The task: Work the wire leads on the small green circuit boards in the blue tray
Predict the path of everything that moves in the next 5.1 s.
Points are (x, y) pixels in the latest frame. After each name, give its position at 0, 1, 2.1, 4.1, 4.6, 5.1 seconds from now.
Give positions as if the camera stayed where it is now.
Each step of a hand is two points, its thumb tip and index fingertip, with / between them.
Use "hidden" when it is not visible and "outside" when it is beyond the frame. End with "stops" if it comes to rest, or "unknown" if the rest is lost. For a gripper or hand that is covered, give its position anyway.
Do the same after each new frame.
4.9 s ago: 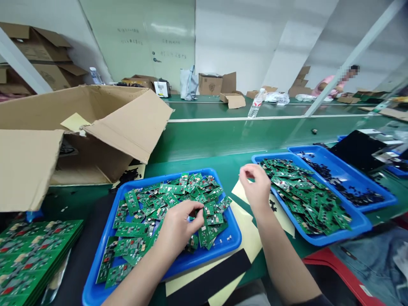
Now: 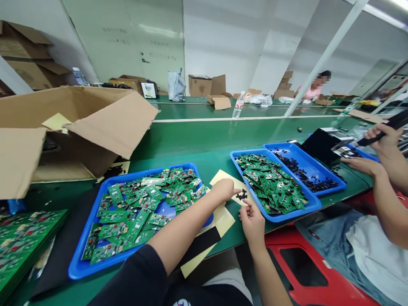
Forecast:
small green circuit board: hidden hidden hidden (161, 230) (155, 208) (165, 179)
thin black adhesive strip: hidden hidden hidden (264, 203) (220, 199) (181, 174)
left hand: (240, 191)/(235, 189) (157, 267)/(156, 278) (156, 284)/(157, 298) (151, 242)/(160, 235) (148, 212)/(150, 215) (159, 184)/(157, 185)
right hand: (243, 205)/(241, 201) (170, 269)/(157, 269) (163, 275)/(152, 284) (260, 208)/(268, 202) (216, 178)/(217, 172) (173, 177)/(179, 169)

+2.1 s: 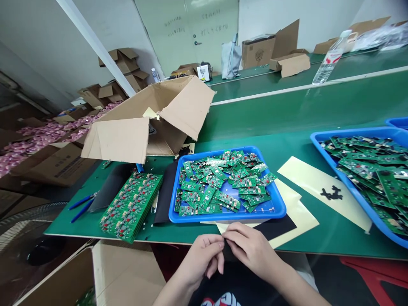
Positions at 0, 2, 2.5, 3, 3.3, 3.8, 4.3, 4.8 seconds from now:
small green circuit board: hidden (228, 202) (221, 181) (231, 156) (229, 156) (220, 169) (226, 178) (228, 177)
thin black adhesive strip: hidden (407, 209) (314, 188) (248, 152) (246, 157) (240, 163) (240, 164) hidden
left hand: (227, 243)/(228, 254) (220, 209)/(226, 205) (216, 184)/(218, 186) (226, 160)/(223, 161) (226, 159)/(220, 155) (220, 160)/(218, 163) (232, 167)/(235, 170) (235, 170)/(237, 176)
right hand: (232, 239)/(223, 241) (396, 214)/outside (310, 159)/(310, 151) (240, 155)/(245, 146) (238, 161)/(245, 153) (244, 169)/(238, 165) (244, 171)/(236, 158) (242, 173)/(235, 155)

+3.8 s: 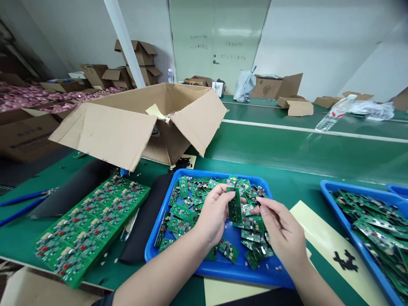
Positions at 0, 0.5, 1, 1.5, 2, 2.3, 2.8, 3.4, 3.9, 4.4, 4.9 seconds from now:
small green circuit board: (235, 206) (240, 219) (243, 218) (245, 221) (245, 221) (245, 220) (247, 215) (249, 214) (253, 222) (253, 222) (262, 216)
left hand: (238, 193)/(232, 195) (249, 206)/(253, 211) (252, 211)/(253, 220) (251, 210)/(253, 222) (252, 206)/(254, 226) (253, 207)/(253, 223) (253, 206)/(254, 221) (253, 206)/(254, 229) (259, 215)/(252, 238) (258, 219)/(251, 240) (259, 217)/(250, 236)
right hand: (263, 212)/(256, 205) (266, 216)/(260, 198) (262, 218)/(262, 195) (260, 215)/(254, 193) (261, 213)/(253, 193) (259, 214)/(251, 193) (262, 209)/(262, 188) (268, 209)/(259, 204) (266, 211)/(255, 209) (297, 201)/(291, 189) (271, 208)/(264, 202)

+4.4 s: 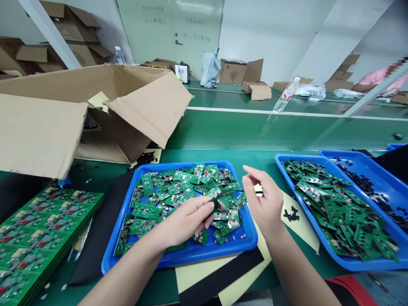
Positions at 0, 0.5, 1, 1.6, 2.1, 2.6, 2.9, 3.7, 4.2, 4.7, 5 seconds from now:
small green circuit board: (212, 208) (219, 200) (217, 195) (218, 195) (215, 202) (218, 201) (219, 204) (220, 199) (223, 203) (214, 210) (210, 205)
thin black adhesive strip: hidden hidden hidden hidden (219, 206) (221, 201) hidden hidden hidden (240, 198) (240, 196)
left hand: (216, 204)/(211, 225) (217, 201)/(210, 222) (217, 203)/(225, 187) (215, 200)/(220, 188) (207, 196)/(216, 188) (212, 199)/(220, 190) (215, 202)/(227, 189) (222, 212)/(229, 192) (225, 211)/(235, 192) (217, 198)/(227, 204) (214, 192)/(218, 215)
right hand: (247, 180)/(242, 170) (227, 191)/(221, 187) (225, 200)/(221, 202) (227, 206)/(219, 208) (224, 204)/(218, 203) (226, 208)/(222, 200) (223, 210)/(221, 201) (227, 202)/(219, 204) (231, 198)/(229, 205) (230, 193)/(228, 197) (229, 193)/(226, 196)

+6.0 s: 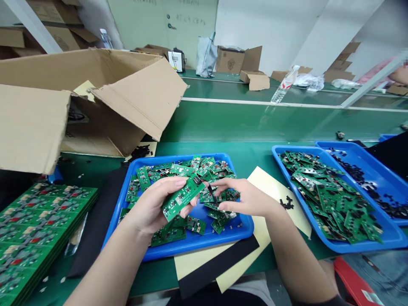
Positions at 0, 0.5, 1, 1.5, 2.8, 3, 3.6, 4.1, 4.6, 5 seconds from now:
small green circuit board: (183, 197) (178, 201) (211, 199) (212, 193) (201, 175) (200, 177) (217, 188) (218, 191) (217, 190) (215, 192)
thin black adhesive strip: (240, 181) (242, 178) (245, 187) (247, 188) (240, 180) (240, 185) (243, 200) (246, 216) hidden hidden
left hand: (191, 182)/(194, 198) (184, 187)/(197, 194) (209, 210)/(215, 193) (213, 205)/(216, 188) (199, 184)/(202, 168) (197, 183)/(202, 172) (204, 189)/(213, 185) (212, 196)/(219, 184) (211, 197)/(220, 173) (208, 198)/(216, 185)
right hand: (218, 208)/(211, 188) (212, 211)/(205, 192) (241, 200)/(223, 194) (223, 191)/(224, 193) (228, 190)/(220, 166) (252, 167)/(260, 142) (224, 199)/(215, 180) (226, 200)/(215, 181) (222, 193)/(218, 174) (217, 198)/(213, 173)

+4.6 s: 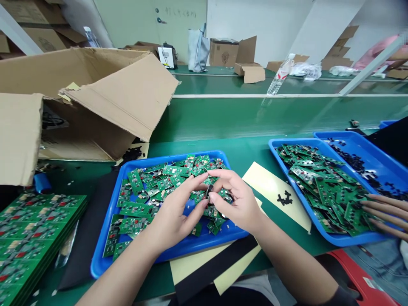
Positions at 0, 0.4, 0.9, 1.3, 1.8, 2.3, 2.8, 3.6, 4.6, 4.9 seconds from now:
small green circuit board: (208, 192) (206, 195) (209, 195) (208, 198) (233, 190) (200, 191) (201, 192) (200, 187) hidden hidden
left hand: (203, 199)/(210, 174) (200, 201)/(207, 187) (202, 199)/(210, 194) (202, 204)/(209, 203) (192, 200)/(201, 198) (190, 192)/(189, 184) (187, 187)/(190, 188) (187, 184)/(189, 182) (178, 193)/(179, 186) (176, 181)/(177, 176)
right hand: (214, 195)/(208, 175) (209, 200)/(202, 175) (211, 201)/(203, 174) (210, 202)/(200, 177) (224, 187)/(216, 169) (202, 206)/(204, 206) (204, 204)/(205, 206) (204, 195)/(204, 196) (304, 159)/(304, 162) (205, 186)/(202, 177)

